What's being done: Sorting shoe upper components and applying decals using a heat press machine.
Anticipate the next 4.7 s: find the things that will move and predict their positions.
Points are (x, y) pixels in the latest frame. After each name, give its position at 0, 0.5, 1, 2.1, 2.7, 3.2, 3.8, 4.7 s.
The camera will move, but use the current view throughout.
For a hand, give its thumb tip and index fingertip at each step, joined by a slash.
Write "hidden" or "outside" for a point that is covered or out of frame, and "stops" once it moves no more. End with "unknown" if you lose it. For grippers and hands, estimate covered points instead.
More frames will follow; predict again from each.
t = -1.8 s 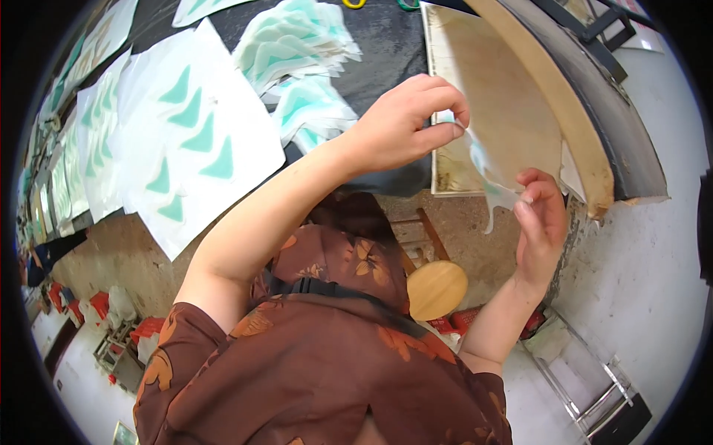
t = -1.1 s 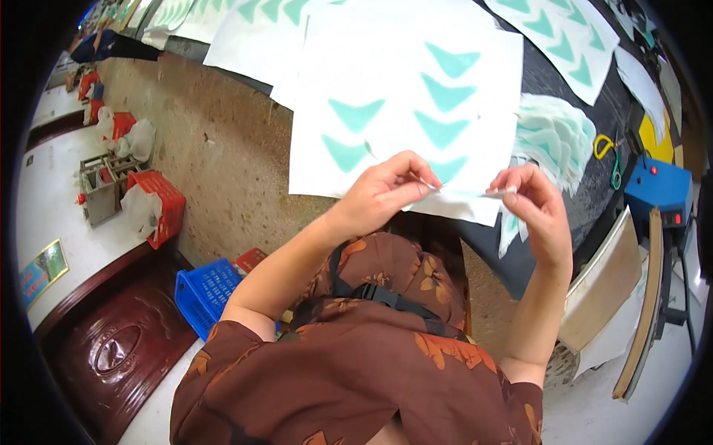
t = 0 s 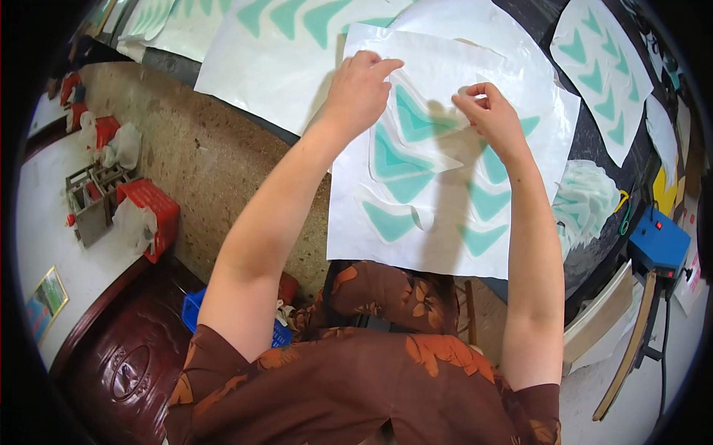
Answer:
green chevron decal on translucent film: (416, 121) (420, 122) (461, 79) (424, 126) (419, 124) (415, 86) stops
green chevron decal on translucent film: (392, 159) (392, 159) (392, 159) (392, 159) (392, 159) (392, 159) (438, 118) (434, 121)
left hand: (385, 82)/(393, 66) (401, 80)/(401, 81) (422, 45)/(422, 39) (384, 38)/(385, 29) (383, 139)/(370, 129) (377, 90)/(365, 83) (388, 116)/(380, 103) (410, 209)/(413, 195)
right hand: (461, 103)/(469, 99) (467, 117)/(472, 118) (519, 113)/(518, 114) (495, 120)/(493, 112) (457, 103)/(457, 98) (455, 81)/(458, 81) (433, 153)/(428, 138) (453, 222)/(456, 203)

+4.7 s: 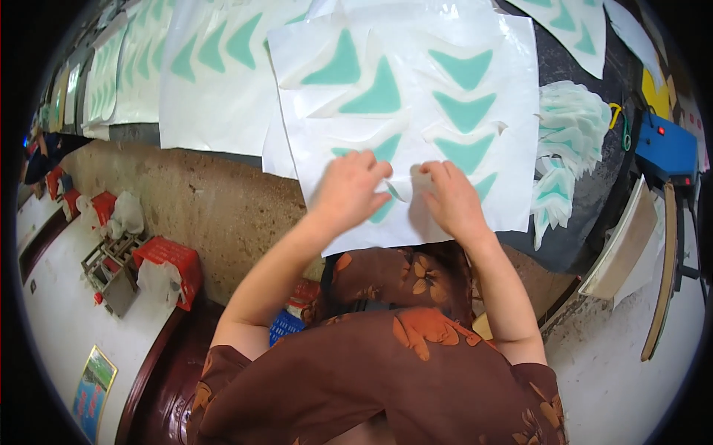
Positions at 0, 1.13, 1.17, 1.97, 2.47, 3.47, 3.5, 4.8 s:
green chevron decal on translucent film: (339, 67) (333, 60) (336, 58) (340, 41) (349, 44) hidden hidden hidden
green chevron decal on translucent film: (378, 96) (368, 87) (371, 86) (372, 68) (385, 73) outside outside hidden
white backing sheet for green decals: (410, 125) (409, 119) (412, 117) (406, 109) (410, 115) outside outside outside
left hand: (385, 190)/(382, 175) (331, 226)/(321, 209) (332, 226)/(322, 207) (336, 186)/(323, 159) (306, 165)/(292, 152) outside outside unknown
right hand: (434, 190)/(429, 169) (519, 173)/(526, 165) (518, 171)/(526, 163) (512, 146)/(510, 142) (522, 150)/(515, 144) (563, 24)/(556, 20) (563, 18)/(556, 15) (540, 69)/(544, 58)

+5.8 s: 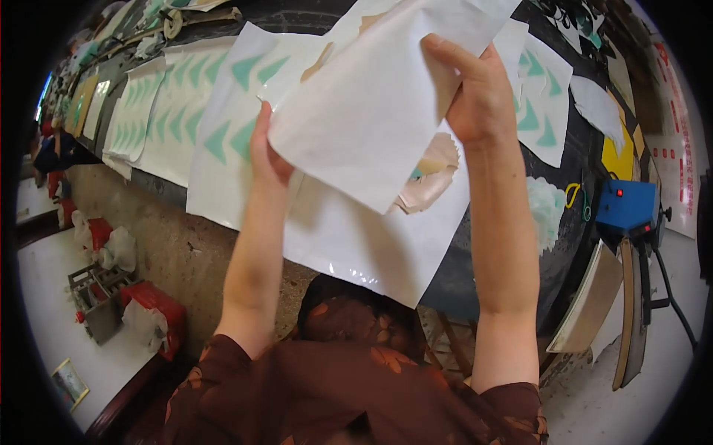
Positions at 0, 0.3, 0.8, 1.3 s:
white sheet with tan shoe upper pieces: (373, 100) (346, 135) (291, 207) (282, 202)
left hand: (268, 104)/(287, 92) (156, 177)/(159, 150) (186, 252)/(190, 237) (180, 233)/(184, 219)
right hand: (432, 41)/(438, 17) (359, 270)/(356, 241) (404, 266)/(399, 260) (446, 173)/(442, 157)

